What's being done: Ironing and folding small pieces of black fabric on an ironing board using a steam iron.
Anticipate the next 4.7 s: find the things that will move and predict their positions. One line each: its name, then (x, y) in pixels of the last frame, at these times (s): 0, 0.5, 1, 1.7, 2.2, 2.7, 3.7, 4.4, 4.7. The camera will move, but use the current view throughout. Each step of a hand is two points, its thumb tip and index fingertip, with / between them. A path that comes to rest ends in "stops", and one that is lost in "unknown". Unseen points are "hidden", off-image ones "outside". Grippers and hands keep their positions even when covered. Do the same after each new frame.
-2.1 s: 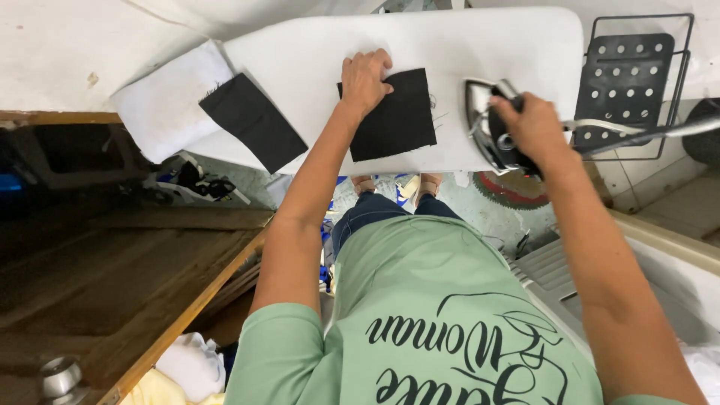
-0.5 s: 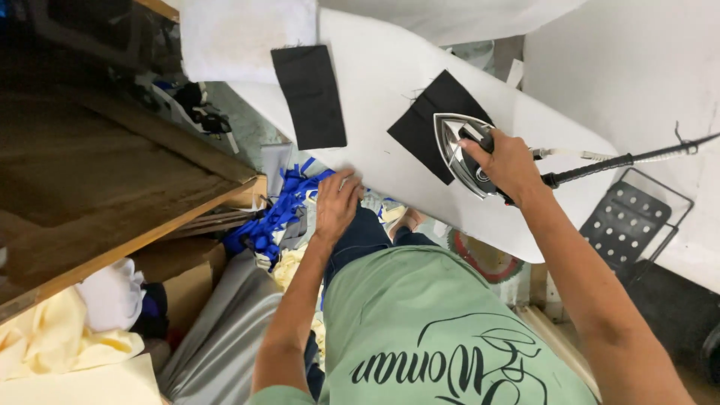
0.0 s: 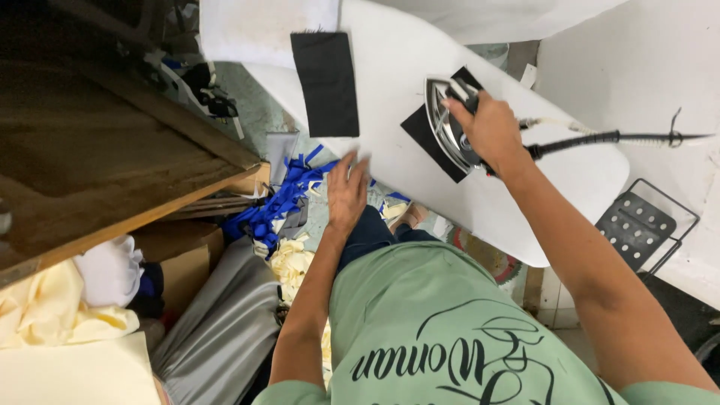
black and chrome steam iron: (457, 128) (455, 120) (490, 162) (452, 126) (517, 214) (613, 267) (633, 252) stops
black fabric piece: (425, 127) (425, 127) (425, 127) (425, 127) (442, 132) (454, 135) (575, 182) (453, 161) (385, 157)
left hand: (363, 174)/(366, 162) (351, 189)/(366, 154) (357, 195)/(363, 159) (365, 162)/(372, 147) unknown
right hand: (444, 103)/(474, 112) (438, 86)/(469, 109) (480, 142)/(506, 160) (436, 97)/(463, 116) (521, 193)/(532, 212) (648, 240)/(634, 263) (684, 228)/(662, 257) (678, 228)/(711, 243) (496, 138)/(506, 129)

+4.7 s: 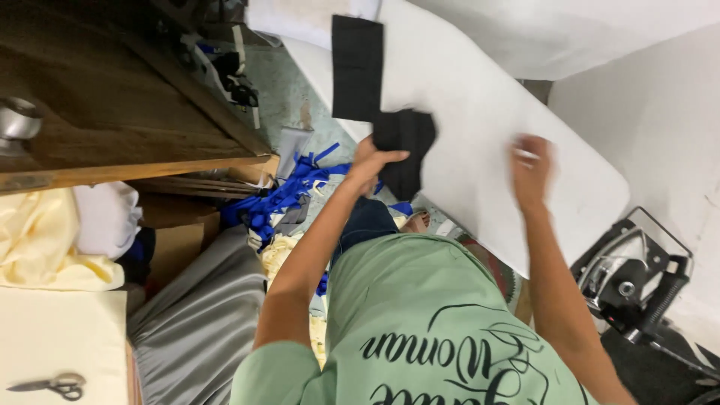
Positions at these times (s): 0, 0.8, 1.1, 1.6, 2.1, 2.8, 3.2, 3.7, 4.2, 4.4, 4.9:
black fabric piece: (404, 146) (351, 71) (386, 51) (368, 47) stops
black fabric piece: (357, 68) (421, 128) (497, 165) (506, 173) (512, 173) (535, 192) (607, 198) (603, 193) (632, 185) (633, 180) (621, 179)
left hand: (408, 153)/(394, 131) (351, 80)/(348, 61) (382, 42)/(382, 4) (483, 204)/(494, 201) (489, 199)/(488, 198) (523, 186)/(525, 184) (564, 208)/(591, 160) (563, 186)/(599, 160) (567, 167)/(598, 161) (567, 163)/(597, 163) (567, 168)/(594, 168)
right hand: (511, 146)/(522, 138) (437, 128)/(449, 124) (521, 179)/(536, 170) (496, 227)/(507, 224) (501, 231)/(509, 227) (510, 206)/(550, 209) (551, 198)/(590, 183) (560, 200)/(586, 186) (586, 202)/(638, 194) (593, 198)/(631, 194) (587, 197)/(601, 193)

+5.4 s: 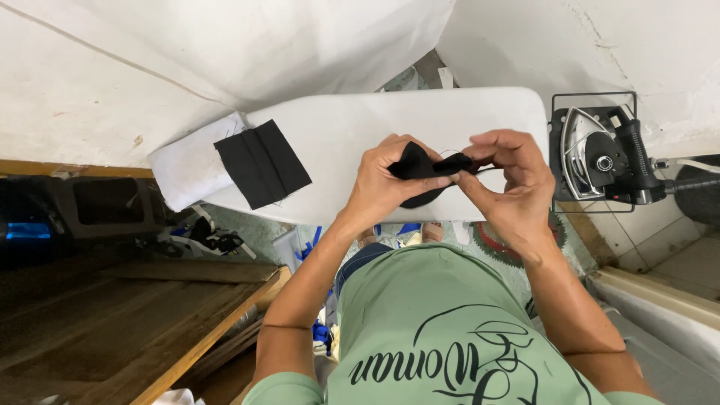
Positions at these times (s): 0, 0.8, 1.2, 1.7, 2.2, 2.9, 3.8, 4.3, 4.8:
black fabric piece: (425, 169) (430, 182) (431, 180) (431, 179) (425, 177) (439, 159) (441, 157) (420, 167) (413, 164)
left hand: (450, 180)/(439, 171) (451, 187)/(441, 178) (458, 179)/(438, 183) (459, 181)/(442, 181) (455, 171)/(436, 176) (446, 168)/(435, 165) (402, 159)/(401, 145) (412, 160)/(383, 117) (404, 165)/(371, 119)
right hand: (460, 172)/(477, 144) (458, 172)/(480, 145) (464, 169)/(490, 140) (462, 172)/(490, 142) (464, 171)/(488, 143) (464, 154)/(487, 137) (493, 159)/(509, 148) (455, 167)/(458, 157) (455, 166)/(456, 156)

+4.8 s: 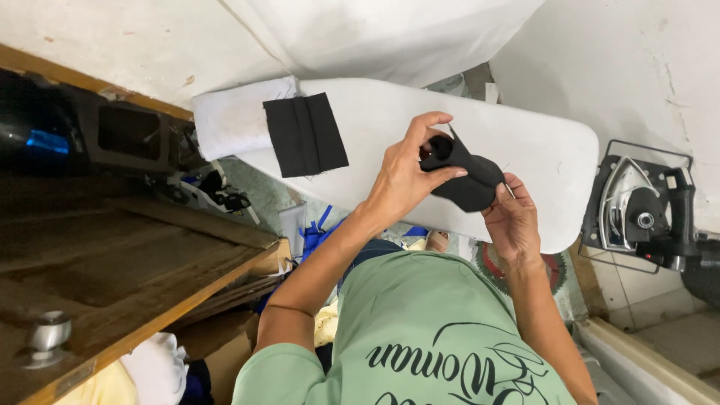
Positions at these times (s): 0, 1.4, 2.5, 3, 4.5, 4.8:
black fabric piece: (465, 175) (459, 165) (462, 164) (446, 167) (442, 170) (439, 171)
left hand: (463, 175)/(444, 121) (441, 168)/(427, 166) (426, 155)/(398, 144) (418, 162)/(403, 153) (434, 175)/(460, 171) (441, 187)/(469, 175)
right hand: (500, 187)/(503, 178) (501, 180)/(510, 170) (521, 169)/(545, 163) (484, 172)/(498, 163) (474, 179)/(482, 174) (475, 179)/(478, 176)

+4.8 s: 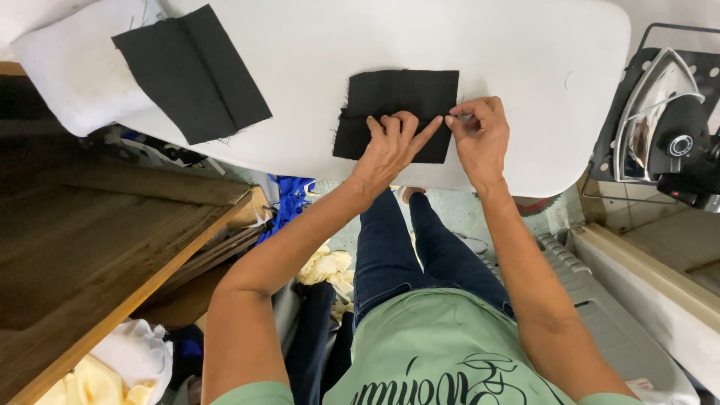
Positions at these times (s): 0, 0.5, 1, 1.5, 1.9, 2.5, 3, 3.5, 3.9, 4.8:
black and chrome steam iron: (673, 133) (673, 133) (670, 135) (681, 139) (636, 178) (513, 166) (495, 152) (488, 143) (476, 144) (467, 147)
left hand: (405, 134)/(441, 115) (398, 130)/(445, 116) (395, 134)/(444, 122) (400, 139)/(445, 121) (397, 140)/(444, 123) (401, 139)/(445, 120) (405, 142)/(412, 120) (392, 140)/(406, 118) (389, 138)/(404, 119) (373, 131)/(368, 118)
right hand: (450, 117)/(454, 114) (563, 112)/(564, 105) (695, 113)/(703, 165) (710, 113)/outside (652, 172)/(672, 176) (513, 175)/(567, 177) (485, 161)/(531, 160) (481, 154)/(527, 143) (472, 155)/(512, 138) (461, 161)/(505, 142)

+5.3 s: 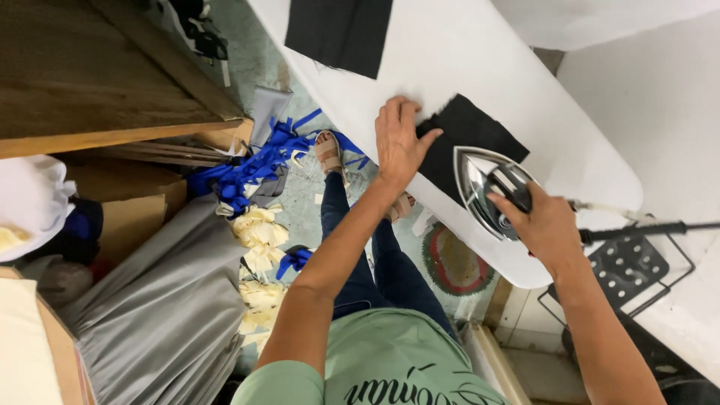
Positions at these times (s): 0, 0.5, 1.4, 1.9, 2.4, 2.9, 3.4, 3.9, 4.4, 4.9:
black and chrome steam iron: (497, 194) (493, 189) (487, 183) (487, 180) (474, 166) (465, 157) (457, 154) (458, 154) (459, 163) (459, 162)
black fabric piece: (464, 142) (463, 141) (465, 140) (466, 135) (439, 142) stops
left hand: (438, 131)/(420, 113) (440, 129)/(423, 127) (445, 129)/(437, 126) (437, 124)/(426, 116) (402, 109)/(398, 83) (312, 227)/(300, 217) (351, 246)/(329, 248) (371, 254)/(329, 238) (378, 238)/(333, 226) (380, 233)/(338, 223)
right hand: (483, 200)/(517, 208) (492, 197)/(524, 209) (488, 191)/(521, 204) (486, 191)/(520, 200) (470, 176)/(506, 186) (458, 160)/(492, 167) (452, 149)/(490, 147) (453, 141)/(488, 150) (451, 143)/(484, 157) (452, 141)/(483, 161)

